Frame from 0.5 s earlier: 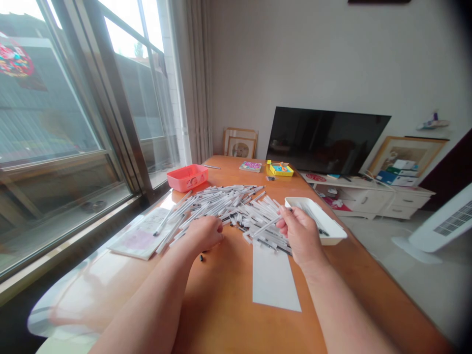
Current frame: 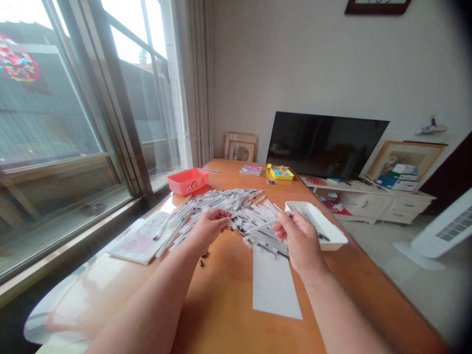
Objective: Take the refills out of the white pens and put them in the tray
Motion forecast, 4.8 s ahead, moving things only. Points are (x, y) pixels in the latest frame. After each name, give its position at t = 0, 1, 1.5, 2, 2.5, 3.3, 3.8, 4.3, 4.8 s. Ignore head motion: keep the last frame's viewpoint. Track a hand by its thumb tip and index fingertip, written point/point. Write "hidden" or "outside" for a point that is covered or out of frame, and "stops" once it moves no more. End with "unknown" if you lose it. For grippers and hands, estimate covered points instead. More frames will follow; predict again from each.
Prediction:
white pen: (265, 225) (258, 226) (254, 236) (253, 236) (254, 235) (306, 206) (306, 220) (307, 220) hidden
left hand: (232, 219)/(231, 218) (235, 217)/(232, 218) (237, 217)/(234, 220) (238, 216)/(234, 221) (238, 215)/(234, 219) (233, 210)/(229, 210) (231, 210)/(227, 211) (228, 207)/(223, 210) (221, 206)/(217, 207)
right hand: (282, 212)/(278, 218) (266, 221)/(266, 223) (251, 234)/(249, 233) (251, 236)/(249, 234) (249, 234)/(247, 231) (317, 208)/(317, 209) (316, 219)/(315, 220) (321, 222)/(317, 217) (318, 223)/(314, 220)

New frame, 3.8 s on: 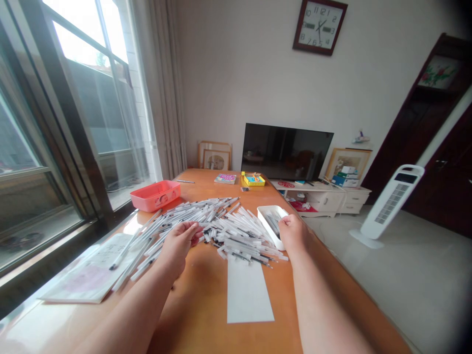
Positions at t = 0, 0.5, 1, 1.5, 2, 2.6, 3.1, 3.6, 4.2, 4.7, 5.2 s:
thin pen refill: hidden hidden hidden hidden hidden hidden hidden hidden (238, 241) (243, 235) (237, 231)
left hand: (202, 224)/(198, 225) (198, 222)/(195, 224) (191, 221)/(188, 222) (189, 220)/(186, 221) (196, 232)/(199, 228) (198, 243)/(205, 235) (204, 245)/(211, 242) (211, 242)/(213, 245) (211, 242)/(216, 242) (202, 243)/(206, 239) (223, 237)/(225, 244)
right hand: (283, 222)/(283, 223) (287, 224)/(284, 220) (285, 226)/(282, 223) (284, 224)/(281, 221) (261, 224)/(258, 224) (251, 229)/(247, 231) (250, 230)/(247, 232) unknown

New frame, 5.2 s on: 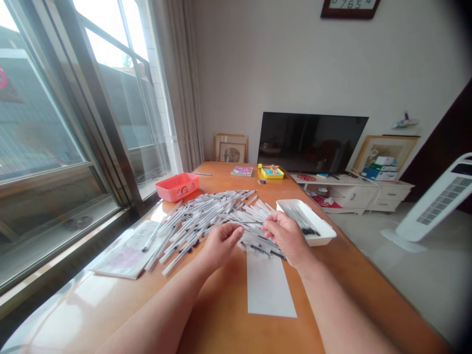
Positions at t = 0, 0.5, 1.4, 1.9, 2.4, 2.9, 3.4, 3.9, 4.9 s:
thin pen refill: (257, 223) (249, 231) (300, 207) (303, 206) (298, 208) (292, 210) (288, 212) (287, 211) (283, 212)
left hand: (242, 229)/(244, 235) (242, 224)/(247, 231) (231, 213)/(231, 208) (278, 240)/(274, 224) (261, 233)/(261, 220) (240, 228)/(240, 218) (234, 227)/(237, 217) (243, 230)/(248, 227) (235, 219)/(236, 211)
right hand: (267, 223)/(267, 225) (249, 236)/(246, 238) (291, 209)/(292, 213) (293, 208)/(294, 212) (291, 209)/(291, 214) (288, 209)/(288, 215) (284, 211)/(284, 215) (283, 210)/(283, 215) (278, 213)/(279, 217)

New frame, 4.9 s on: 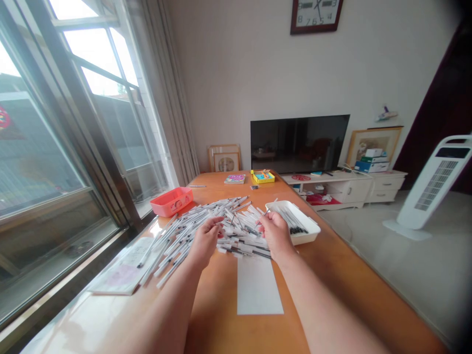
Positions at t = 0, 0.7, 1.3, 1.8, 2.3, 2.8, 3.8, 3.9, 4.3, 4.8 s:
thin pen refill: (265, 214) (255, 217) (252, 221) (252, 223) (249, 221) hidden hidden hidden hidden hidden
white pen barrel: (215, 225) (230, 234) (231, 237) (233, 236) (237, 230) (207, 223) (184, 215) stops
small black pen tips: (188, 261) (188, 261) (188, 261) (188, 261) (188, 261) (188, 261) (175, 274) (175, 270) (177, 267) hidden
left hand: (223, 226)/(225, 219) (237, 234)/(239, 239) (238, 237)/(242, 239) (239, 240)/(243, 243) (236, 237)/(240, 241) (214, 223)/(217, 221) (189, 214)/(192, 213) (189, 215)/(192, 213) (190, 215)/(193, 213) (193, 214)/(195, 215)
right hand: (260, 216)/(263, 220) (259, 213)/(261, 214) (256, 215)/(259, 217) (253, 218)/(256, 220) (250, 221)/(250, 223) (254, 226)/(252, 223) (176, 268)/(191, 258) (176, 270)/(188, 261) (182, 270)/(184, 264) (212, 250)/(214, 249)

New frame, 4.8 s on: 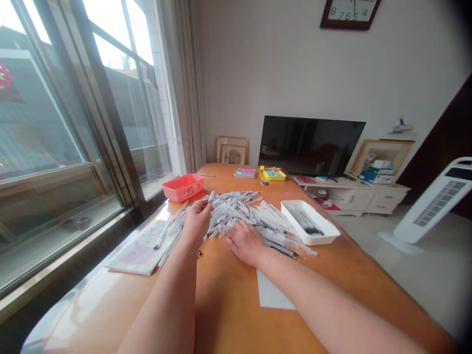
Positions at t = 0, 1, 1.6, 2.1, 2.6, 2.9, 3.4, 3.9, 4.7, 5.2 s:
white pen barrel: (209, 202) (208, 202) (206, 201) (207, 200) (226, 214) (230, 219) (236, 227) (238, 227) (239, 226) (248, 228)
small black pen tips: hidden hidden (242, 238) (236, 232) (236, 227) (248, 232) (248, 232) (248, 232) (248, 232) hidden
left hand: (217, 202)/(216, 203) (215, 202)/(214, 203) (211, 202)/(211, 201) (213, 202)/(213, 202) (235, 213)/(235, 215) (240, 219)/(240, 221) (247, 226)/(244, 231) (249, 229)/(246, 234) (250, 226)/(248, 232) (254, 226)/(253, 234)
right hand: (230, 240)/(231, 239) (225, 235)/(225, 236) (194, 255)/(196, 251) (217, 244)/(217, 241) (241, 228)/(242, 229) (251, 219)/(249, 221) (260, 238)/(257, 239) (262, 237)/(257, 235) (257, 239)/(258, 238) (266, 223)/(265, 221)

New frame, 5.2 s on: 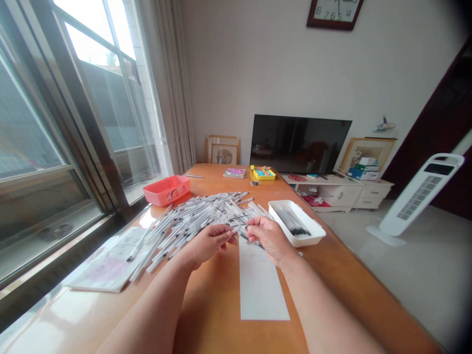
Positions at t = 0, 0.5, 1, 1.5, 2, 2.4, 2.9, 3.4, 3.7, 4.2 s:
white pen barrel: (229, 234) (232, 235) (232, 236) (233, 237) (231, 238) (228, 239) (197, 255) (192, 255) stops
left hand: (235, 232)/(235, 240) (237, 236)/(239, 241) (238, 237)/(240, 240) (239, 238)/(240, 241) (236, 238)/(238, 243) (238, 239)/(239, 243) stops
right hand: (249, 228)/(248, 225) (248, 229)/(249, 226) (247, 230)/(247, 227) (246, 232)/(246, 229) (246, 232)/(245, 231) (244, 230)/(247, 236) (249, 223)/(249, 236) (246, 227)/(255, 242) (246, 228)/(251, 240) (248, 223)/(249, 238)

